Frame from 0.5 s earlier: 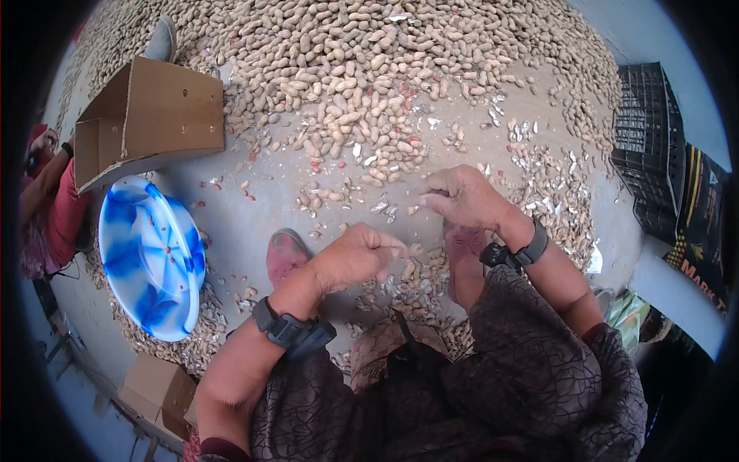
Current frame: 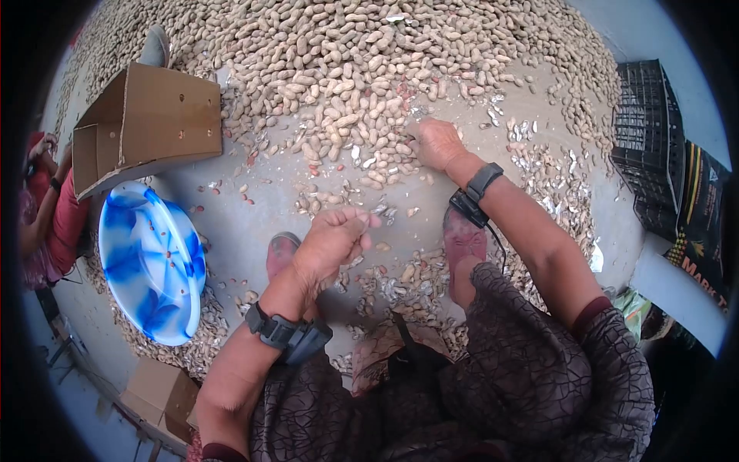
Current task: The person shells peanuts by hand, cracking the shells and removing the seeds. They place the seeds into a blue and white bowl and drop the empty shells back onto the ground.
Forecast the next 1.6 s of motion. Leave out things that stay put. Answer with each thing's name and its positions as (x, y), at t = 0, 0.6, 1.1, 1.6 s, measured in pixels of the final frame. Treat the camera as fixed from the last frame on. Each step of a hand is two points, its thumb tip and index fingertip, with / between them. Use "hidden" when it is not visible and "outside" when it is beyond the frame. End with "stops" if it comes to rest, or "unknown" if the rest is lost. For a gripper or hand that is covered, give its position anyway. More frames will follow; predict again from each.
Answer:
peanut in shell: hidden (432, 136) (419, 143) (366, 177)
left hand: (368, 219)/(379, 226) (365, 220)/(376, 227) (360, 219)/(371, 226) (349, 191)/(368, 210)
right hand: (412, 144)/(412, 138) (436, 146)/(434, 138) (429, 154)/(426, 143) (384, 179)/(389, 176)

